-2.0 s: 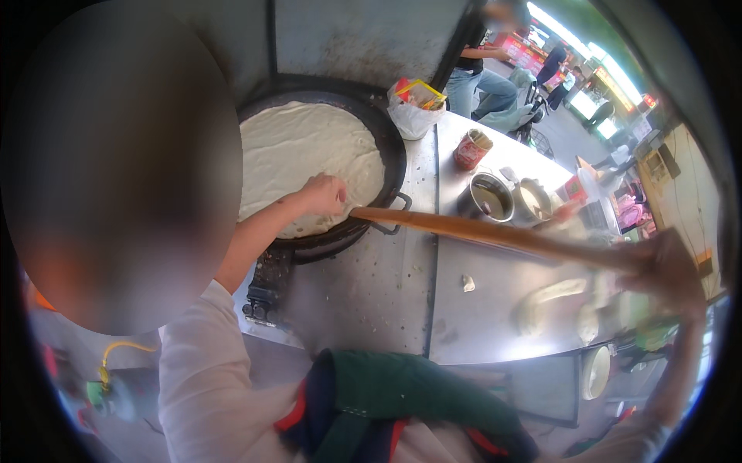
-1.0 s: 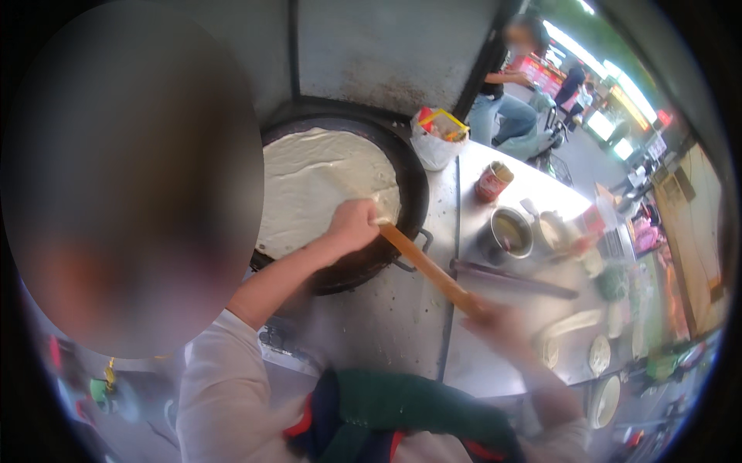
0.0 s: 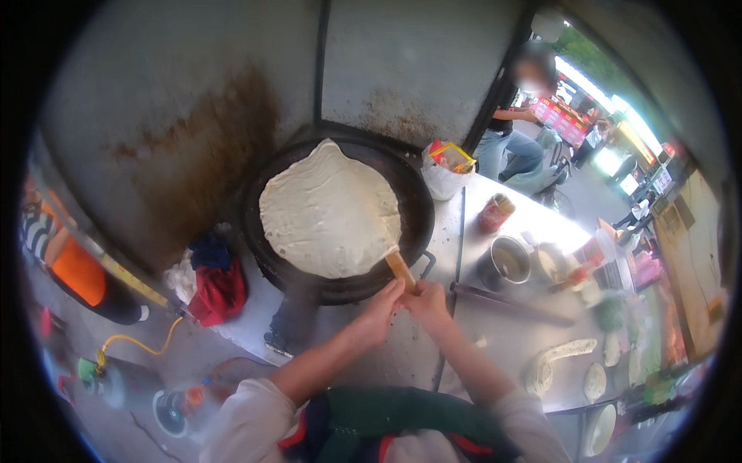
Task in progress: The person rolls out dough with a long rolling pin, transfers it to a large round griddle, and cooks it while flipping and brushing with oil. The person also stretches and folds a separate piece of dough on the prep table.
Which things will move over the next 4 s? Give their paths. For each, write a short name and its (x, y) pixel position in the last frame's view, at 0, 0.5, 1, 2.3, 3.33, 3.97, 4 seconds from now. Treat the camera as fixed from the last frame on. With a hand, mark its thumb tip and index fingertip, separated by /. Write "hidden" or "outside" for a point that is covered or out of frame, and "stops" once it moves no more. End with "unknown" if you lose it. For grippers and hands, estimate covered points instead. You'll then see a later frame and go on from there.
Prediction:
large round flatbread: (330, 212) (368, 173) (363, 212) (371, 207) (352, 215) (338, 217) (339, 216)
long flat wooden turning stick: (390, 255) (408, 232) (415, 297) (553, 301) (554, 291) stops
left hand: (402, 283)/(412, 283) (421, 270)/(437, 264) (416, 335)/(422, 335) (385, 266)/(388, 265) (352, 198)/(357, 199) (304, 229)/(314, 208) (320, 230)/(329, 206)
right hand: (401, 295)/(407, 298) (429, 283)/(437, 278) (492, 375)/(499, 365) (494, 367)/(513, 352) (467, 390)/(488, 374) stops

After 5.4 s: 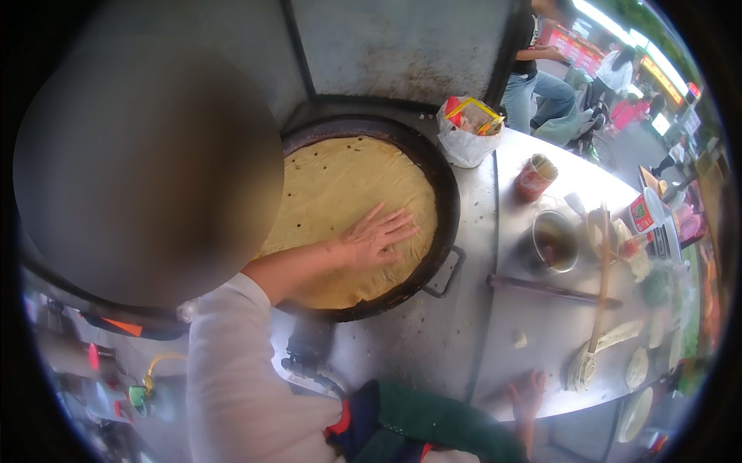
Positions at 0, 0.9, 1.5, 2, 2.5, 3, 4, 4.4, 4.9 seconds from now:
steel oil pot: (551, 243) (551, 243) (551, 243) (551, 243) (545, 241) (546, 259) (533, 361) (528, 348) (522, 332)
red-handled oil brush: (550, 251) (550, 251) (550, 251) (550, 251) (541, 251) (542, 273) hidden hidden hidden
long dark rolling pin: (556, 292) (556, 292) (590, 310) (634, 326) (634, 326) (634, 326) hidden hidden hidden
left hand: (401, 256)/(418, 226) (378, 212)/(382, 199) (491, 281)/(470, 265) (524, 267)/(518, 263) (521, 237)/(517, 238) (520, 261)/(518, 255) (507, 357)/(499, 353) (517, 361)/(515, 347) (526, 369)/(531, 350)
right hand: (508, 390)/(535, 371) (511, 386)/(533, 368) (545, 433)/(546, 428) (535, 437)/(535, 434) (520, 384)/(528, 371) (533, 354)/(538, 346) (518, 386)/(534, 367) (559, 336)/(564, 328) (554, 321)/(562, 314)

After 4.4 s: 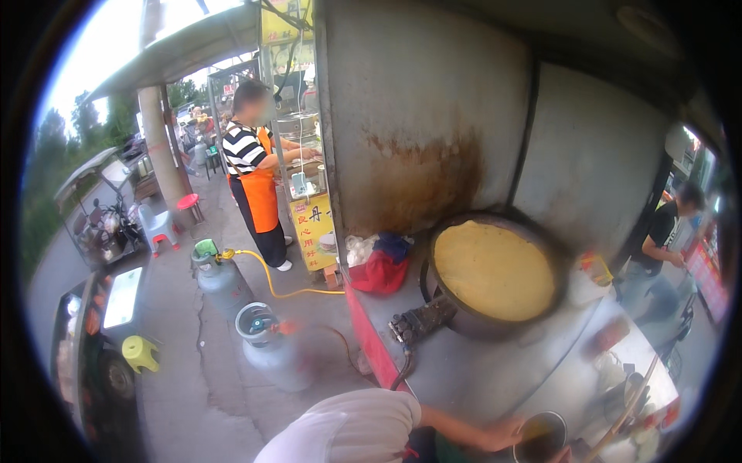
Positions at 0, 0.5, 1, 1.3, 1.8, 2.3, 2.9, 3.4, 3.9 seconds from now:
steel oil pot: (539, 439) (544, 425) (548, 391) (545, 345) (540, 297) (535, 283) (539, 286) (550, 299) (561, 333)
red-handled oil brush: hidden hidden hidden hidden (551, 289) (545, 273) (547, 277) (558, 289) (567, 328)
left hand: (527, 439)/(533, 429) (533, 441)/(545, 431) (522, 388)/(525, 384) (522, 329)/(521, 330) (521, 294)/(518, 296) (517, 283)/(513, 286) (520, 283)/(513, 287) (527, 299)/(527, 300) (538, 324)/(534, 324)
right hand: (563, 450)/(569, 452) (567, 436)/(574, 441) (570, 416)/(573, 426) (578, 359)/(580, 360) (570, 287)/(571, 290) (558, 269)/(560, 272) (563, 272)/(564, 275) (575, 285)/(575, 288) (589, 331)/(592, 331)

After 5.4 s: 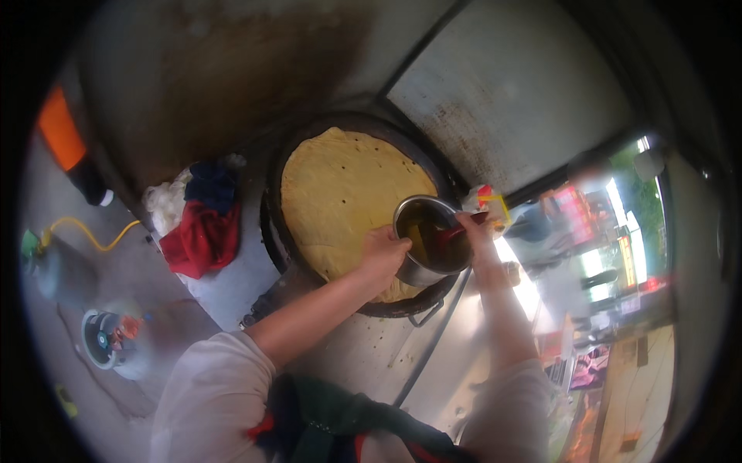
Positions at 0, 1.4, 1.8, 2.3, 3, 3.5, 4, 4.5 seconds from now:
steel oil pot: (430, 240) (477, 313) (453, 366) (461, 367) (469, 361) stops
red-handled oil brush: (452, 231) (482, 318) (465, 369) (468, 368) (497, 365) (489, 366) (443, 268) (420, 175)
left hand: (409, 243)/(408, 244) (459, 316)/(451, 314) (441, 366)/(442, 364) (446, 363)/(441, 364) (382, 386)/(378, 386) (269, 340)/(270, 340) (252, 329)/(250, 330) (208, 344)/(207, 344)
right hand: (461, 213)/(460, 212) (502, 303)/(504, 299) (474, 361)/(473, 357) (473, 362)/(482, 358) (495, 362)/(497, 363) (497, 374)/(496, 368) (439, 275)/(444, 270) (419, 178)/(423, 174)

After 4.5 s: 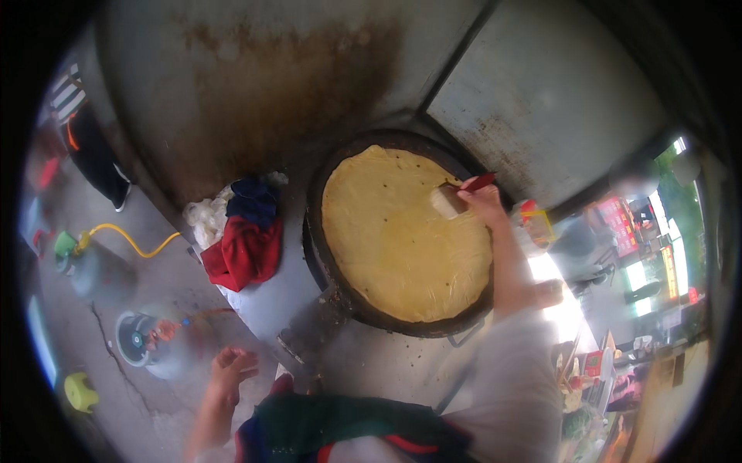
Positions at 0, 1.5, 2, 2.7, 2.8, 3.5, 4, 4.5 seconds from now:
red-handled oil brush: (463, 192) (436, 284) (438, 231) (397, 151) (355, 169) (509, 275) (489, 324) (534, 404)
left hand: (246, 354)/(245, 355) (256, 338)/(259, 340) (247, 338)/(247, 337) (241, 354)/(242, 354) (243, 354)/(245, 354) (254, 350)/(256, 348) (290, 342)/(291, 342) (337, 364)/(336, 362)
right hand: (462, 195)/(466, 192) (429, 284)/(427, 278) (443, 231)/(446, 229) (389, 154)/(390, 155) (353, 174)/(352, 172) (489, 269)/(488, 269) (464, 305)/(464, 303) (518, 387)/(518, 389)

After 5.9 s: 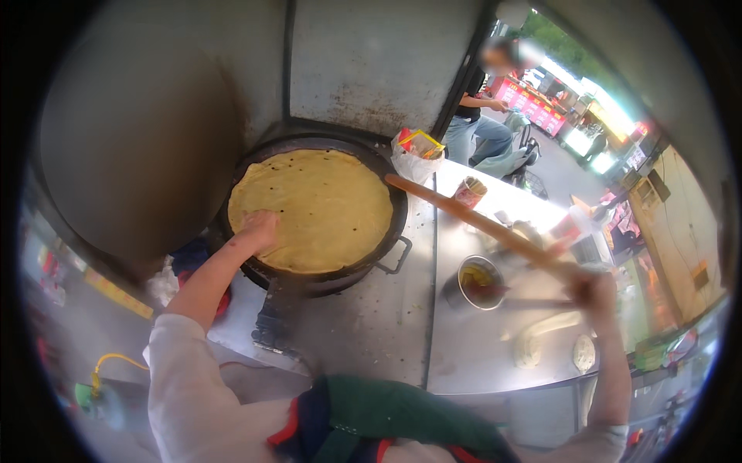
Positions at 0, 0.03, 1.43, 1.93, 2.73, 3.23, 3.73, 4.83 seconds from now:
large round flatbread: (310, 210) (310, 210) (306, 207) (303, 209) (328, 191) (314, 214) (331, 192) (330, 198)
long flat wooden turning stick: (493, 228) (493, 228) (382, 230) (369, 245) (378, 226) (370, 264) (384, 230) (362, 254)
left hand: (273, 237)/(274, 228) (272, 236)/(274, 226) (336, 293)/(317, 307) (383, 281)/(392, 282) (396, 262)/(418, 258) (390, 298)/(413, 294) (414, 254)/(430, 260) (337, 234)/(338, 224)
right hand: (568, 295)/(570, 268) (570, 292)/(571, 263) (406, 264)/(418, 262) (385, 289)/(400, 295) (415, 279)/(426, 274) (416, 307)/(421, 315) (423, 275)/(432, 279) (393, 311)/(409, 308)

